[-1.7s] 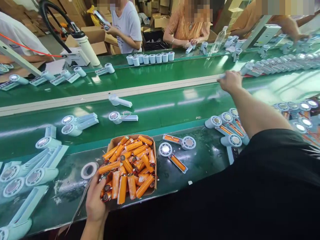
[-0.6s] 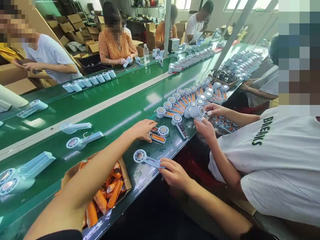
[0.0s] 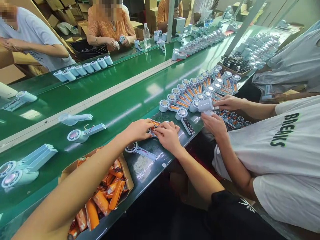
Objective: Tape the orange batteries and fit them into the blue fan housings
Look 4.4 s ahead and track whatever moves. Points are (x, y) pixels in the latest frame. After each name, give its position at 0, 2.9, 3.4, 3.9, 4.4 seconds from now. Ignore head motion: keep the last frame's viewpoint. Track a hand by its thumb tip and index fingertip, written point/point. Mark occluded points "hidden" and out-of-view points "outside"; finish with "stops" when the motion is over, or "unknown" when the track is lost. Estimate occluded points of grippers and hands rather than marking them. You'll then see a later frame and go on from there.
blue fan housing: (153, 133) (152, 222) outside outside hidden
blue fan housing: (84, 134) (84, 134) (84, 134) (84, 134) (99, 112)
blue fan housing: (74, 119) (74, 119) (74, 119) (74, 119) (95, 104)
blue fan housing: (24, 160) (24, 160) (24, 160) (24, 160) (70, 136)
blue fan housing: (27, 171) (27, 171) (27, 171) (27, 171) (78, 142)
left hand: (150, 135)/(154, 131) (159, 234)/(152, 218) outside (41, 178)/(38, 163) (79, 145)/(76, 134)

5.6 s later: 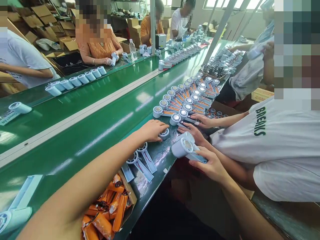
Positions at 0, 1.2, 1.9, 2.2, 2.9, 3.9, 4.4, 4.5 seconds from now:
blue fan housing: (187, 148) outside outside outside outside outside outside outside
blue fan housing: (163, 134) (154, 142) stops
left hand: (159, 143)/(167, 131) outside outside outside outside outside outside outside
right hand: (188, 162)/(186, 157) outside outside outside outside outside outside outside

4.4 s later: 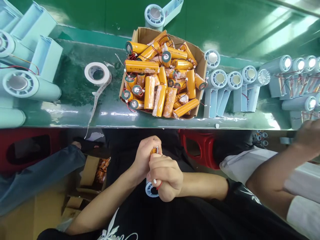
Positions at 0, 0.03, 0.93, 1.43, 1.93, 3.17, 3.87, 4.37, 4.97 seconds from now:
white tape roll: (97, 73) (97, 73) (97, 73) (97, 73) (97, 73) (97, 73) hidden (82, 117) (130, 104)
blue fan housing: (152, 184) (152, 184) (151, 165) (158, 171) (174, 167) (266, 93) stops
orange battery: (154, 151) (154, 151) (174, 160) (206, 208) hidden hidden hidden hidden hidden
left hand: (161, 142)/(157, 152) (160, 142)/(157, 153) (156, 135)/(152, 142) (173, 181)/(161, 165) (169, 180)/(181, 167) (86, 85)/(102, 79) unknown
right hand: (155, 182)/(145, 186) (154, 181)/(144, 186) (209, 224)/(197, 221) (221, 203)/(210, 206) (203, 174)/(200, 176) (262, 102)/(278, 101) (159, 157)/(161, 158) (131, 65)/(125, 61) (146, 117)/(154, 90)

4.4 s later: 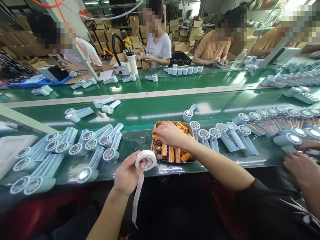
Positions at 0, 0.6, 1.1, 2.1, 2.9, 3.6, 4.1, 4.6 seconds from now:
white tape roll: (146, 161) (161, 154) (169, 150) (168, 127) (168, 127) (165, 121) (129, 139) (148, 145)
blue fan housing: (189, 113) (189, 113) (189, 113) (196, 106) (191, 107) (209, 100) stops
orange battery: (156, 136) (178, 144) (186, 141) (211, 97) (193, 108) (215, 100) stops
left hand: (139, 154)/(141, 162) (157, 146)/(153, 161) (165, 151)/(166, 160) (190, 116)/(190, 114) (193, 107)/(194, 108) (171, 121)/(167, 118) (129, 133)/(126, 136) (150, 139)/(148, 146)
right hand: (156, 136)/(153, 134) (167, 157)/(168, 148) (190, 139)/(186, 132) (210, 98)/(208, 93) (192, 114)/(191, 114) (183, 120)/(180, 115) (172, 198)/(175, 196) (169, 118)/(165, 116)

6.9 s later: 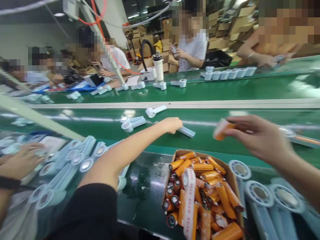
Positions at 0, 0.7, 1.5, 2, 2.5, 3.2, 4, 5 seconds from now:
white tape roll: (189, 179) (189, 179) (189, 179) (191, 176) (192, 185) outside (192, 230) (183, 170)
blue fan housing: (182, 129) (189, 129) (196, 124) (257, 147) stops
blue fan housing: (154, 111) (154, 111) (154, 111) (154, 111) (154, 111) (154, 111) (154, 111) (191, 119)
orange battery: hidden hidden hidden hidden hidden (213, 218) outside outside
left hand: (183, 133)/(178, 131) (184, 132)/(183, 132) (198, 123)/(197, 119) (187, 175)/(185, 179) (187, 181)/(184, 184) (173, 223)/outside (183, 223)/(184, 230) (183, 119)/(187, 116)

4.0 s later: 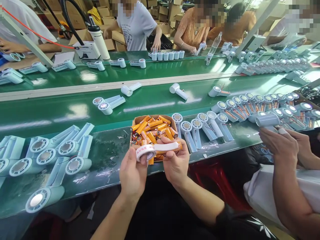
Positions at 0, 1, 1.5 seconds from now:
white tape roll: (146, 153) (141, 132) (141, 132)
blue fan housing: (130, 89) (142, 98) (148, 103)
orange battery: (171, 146) (205, 98) (154, 94)
left hand: (135, 146)/(142, 158) (137, 98)/(141, 95) (141, 105)/(145, 106)
right hand: (165, 153)/(168, 144) (205, 100)/(210, 93) (149, 96)/(151, 90)

